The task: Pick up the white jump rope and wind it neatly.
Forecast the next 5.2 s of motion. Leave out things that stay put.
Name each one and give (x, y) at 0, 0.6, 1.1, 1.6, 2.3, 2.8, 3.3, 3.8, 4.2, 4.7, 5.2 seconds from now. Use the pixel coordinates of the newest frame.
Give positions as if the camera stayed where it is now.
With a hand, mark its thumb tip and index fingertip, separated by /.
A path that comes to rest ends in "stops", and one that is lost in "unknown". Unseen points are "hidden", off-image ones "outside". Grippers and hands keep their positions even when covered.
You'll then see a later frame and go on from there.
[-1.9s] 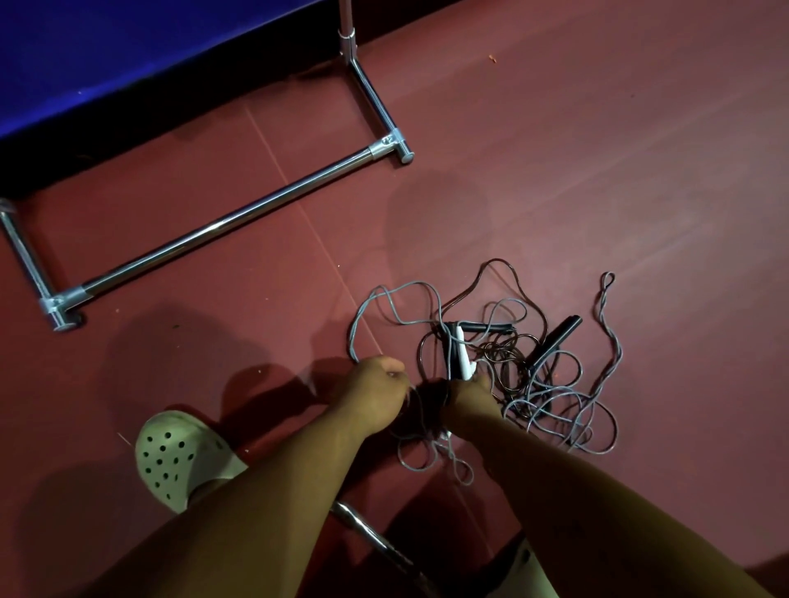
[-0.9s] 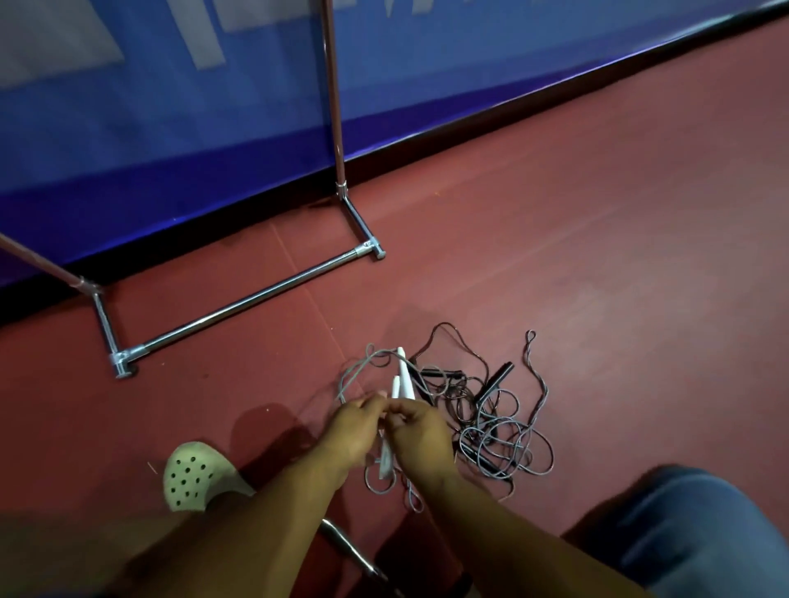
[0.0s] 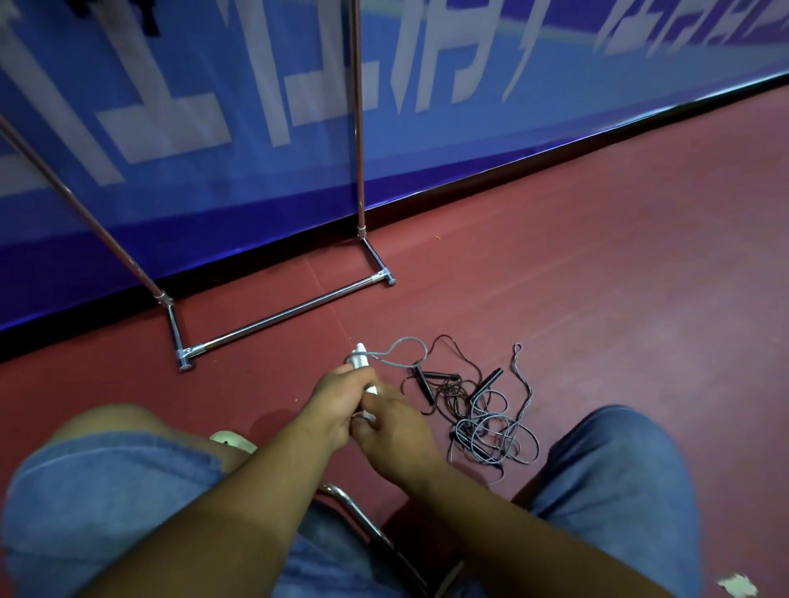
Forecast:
white-handled jump rope with gray cord: (367, 387) (349, 389) (323, 377) (283, 304) (325, 342) (311, 347) (215, 273) (254, 298) (328, 321) (271, 257) (320, 327)
left hand: (374, 384)/(376, 377) (363, 369)/(365, 371) (358, 378)/(352, 374) (302, 271)/(295, 279) (353, 307)/(355, 308) (347, 299)/(349, 322) (218, 221)/(219, 239) (256, 249)/(262, 272) (348, 279)/(343, 296) (275, 213)/(272, 228) (340, 298)/(333, 308)
right hand: (360, 422)/(353, 417) (347, 428)/(340, 381) (358, 371)/(343, 313) (360, 328)/(375, 357) (353, 319)/(355, 345) (345, 311)/(350, 338) (375, 307)/(386, 337) (403, 256)/(398, 282) (350, 302)/(354, 324) (380, 337)/(391, 355) (384, 330)/(380, 345)

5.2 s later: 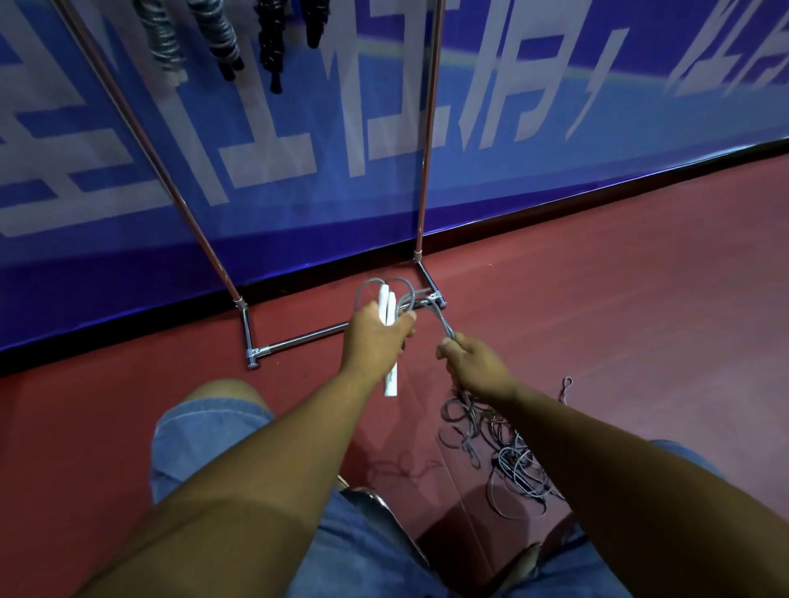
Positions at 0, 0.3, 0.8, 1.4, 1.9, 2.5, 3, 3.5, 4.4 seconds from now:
white-handled jump rope with gray cord: (388, 338) (397, 341) (360, 271) (369, 310) (393, 347) (389, 312) (363, 268) (347, 254) (387, 351)
left hand: (408, 314)/(401, 323) (418, 316)/(409, 323) (368, 246)/(364, 252) (390, 285)/(377, 294) (415, 325)/(405, 329) (400, 289)/(393, 294) (364, 241)/(359, 248) (351, 226)/(345, 231) (410, 333)/(402, 333)
right hand: (444, 347)/(440, 360) (418, 346)/(414, 365) (425, 374)/(436, 401) (452, 368)/(445, 383) (418, 339)/(411, 348) (423, 351)/(424, 361) (425, 374)/(435, 387) (441, 403)/(443, 417) (419, 366)/(418, 373)

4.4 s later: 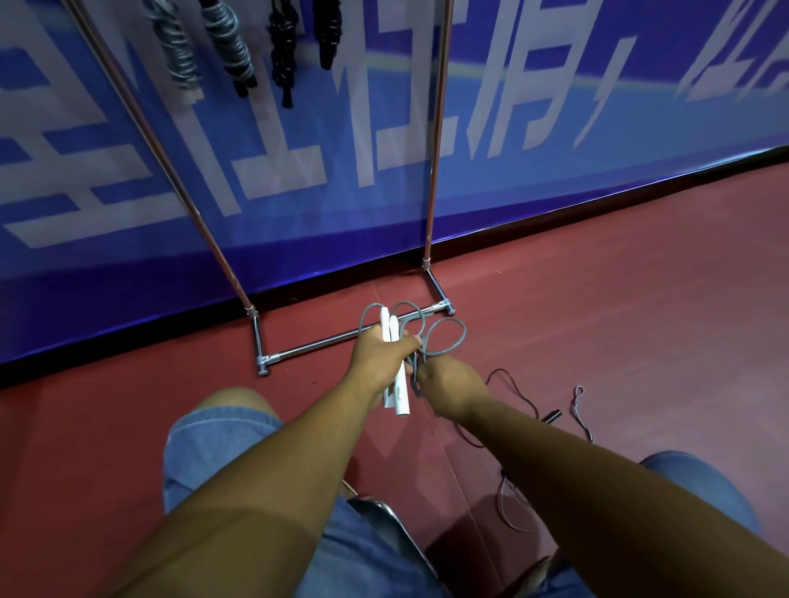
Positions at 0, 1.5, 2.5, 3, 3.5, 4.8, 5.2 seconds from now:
white-handled jump rope with gray cord: (394, 360) (363, 322) (380, 355) (390, 383) (380, 391) (406, 397) (386, 376)
left hand: (417, 343)/(409, 342) (372, 295)/(363, 300) (407, 338)/(404, 321) (422, 372)/(416, 378) (422, 378)/(414, 395) (427, 384)/(423, 390) (400, 358)/(400, 368)
right hand: (427, 376)/(425, 383) (414, 379)/(438, 407) (461, 407)/(474, 422) (437, 330)/(420, 316) (412, 350)/(407, 364) (443, 340)/(428, 338) (426, 363)/(416, 351)

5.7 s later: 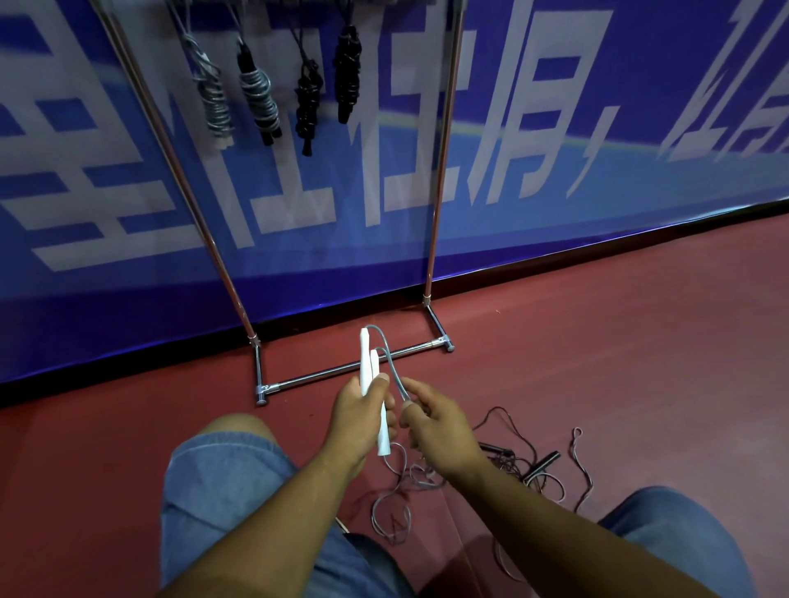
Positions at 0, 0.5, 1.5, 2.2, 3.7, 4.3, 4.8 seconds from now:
white-handled jump rope with gray cord: (374, 391) (370, 383) (346, 373) (354, 379) (395, 449) (429, 433) (410, 390)
left hand: (383, 375)/(388, 381) (387, 365)/(388, 384) (359, 357)/(359, 370) (372, 352)/(367, 379) (408, 467)/(397, 472) (443, 459)/(443, 458) (432, 389)/(427, 372)
right hand: (409, 405)/(392, 373) (389, 409)/(373, 375) (384, 409)/(363, 384) (386, 413)/(377, 405) (401, 414)/(408, 409) (437, 401)/(442, 408) (427, 375)/(422, 379)

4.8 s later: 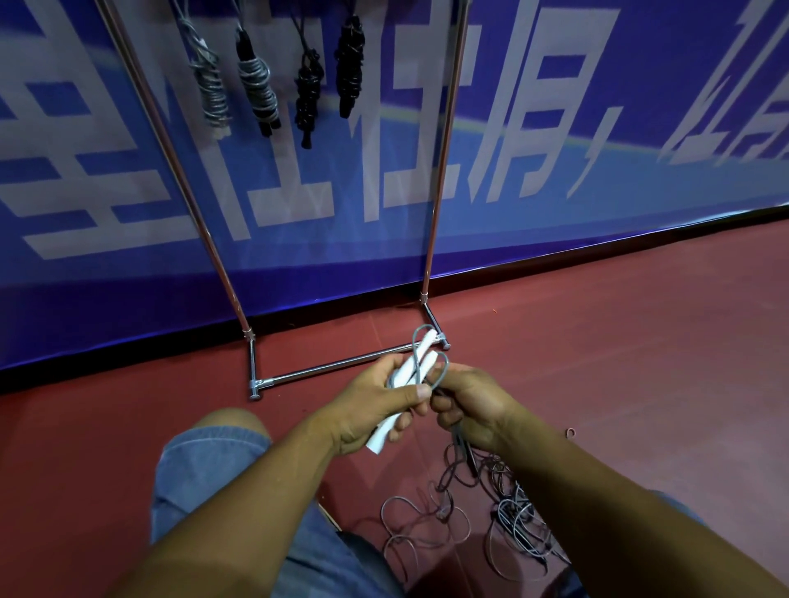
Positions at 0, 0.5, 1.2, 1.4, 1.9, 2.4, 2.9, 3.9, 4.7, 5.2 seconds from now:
white-handled jump rope with gray cord: (404, 390) (406, 392) (427, 379) (431, 367) (427, 367) (411, 343) (408, 363) (400, 426) (442, 434) (446, 443)
left hand: (427, 389)/(422, 371) (429, 399)/(413, 385) (428, 377)/(432, 360) (425, 373)/(428, 371) (420, 369)/(424, 351) (400, 350)/(406, 350) (400, 371)/(406, 367) (390, 407)/(392, 418) (416, 395)/(410, 410) (428, 404)/(413, 411)
right hand: (421, 374)/(417, 379) (412, 356)/(410, 389) (432, 348)/(447, 367) (434, 342)/(450, 364) (432, 343)/(434, 365) (428, 342)/(397, 369) (407, 394)/(414, 404) (406, 419)/(409, 421) (409, 401)/(418, 412) (410, 402)/(428, 417)

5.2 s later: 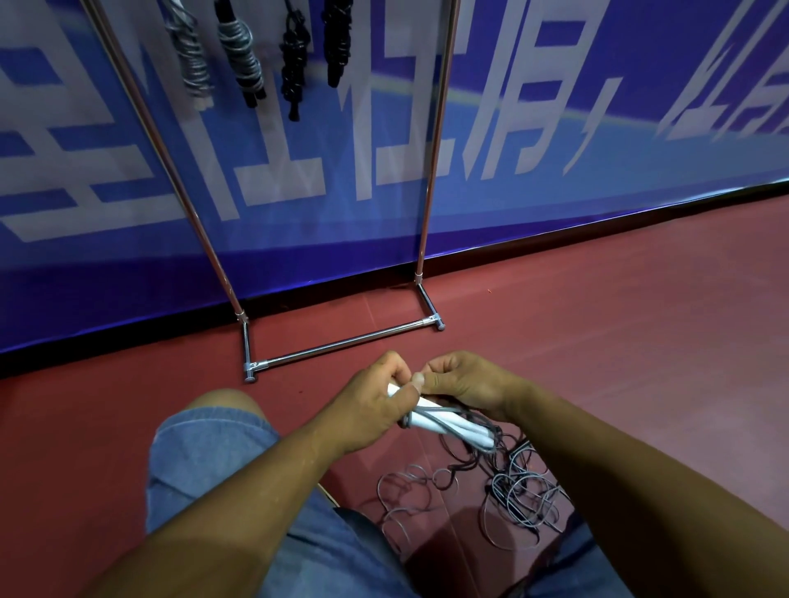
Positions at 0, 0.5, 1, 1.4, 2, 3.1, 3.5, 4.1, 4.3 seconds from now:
white-handled jump rope with gray cord: (441, 419) (427, 344) (393, 357) (390, 381) (415, 394) (433, 403) (430, 351) (393, 374) (396, 393)
left hand: (423, 381)/(408, 389) (394, 324)/(401, 330) (366, 344)/(362, 349) (377, 363)/(375, 368) (383, 357)/(383, 372) (410, 373)/(400, 378) (396, 332)/(391, 346) (374, 353)/(364, 363) (387, 362)/(378, 379)
right hand: (406, 380)/(423, 394) (409, 360)/(401, 361) (382, 388)/(387, 396) (391, 378)/(406, 389) (397, 365)/(402, 379) (408, 377)/(412, 388) (417, 368)/(409, 366) (383, 397)/(396, 408) (396, 380)/(420, 390)

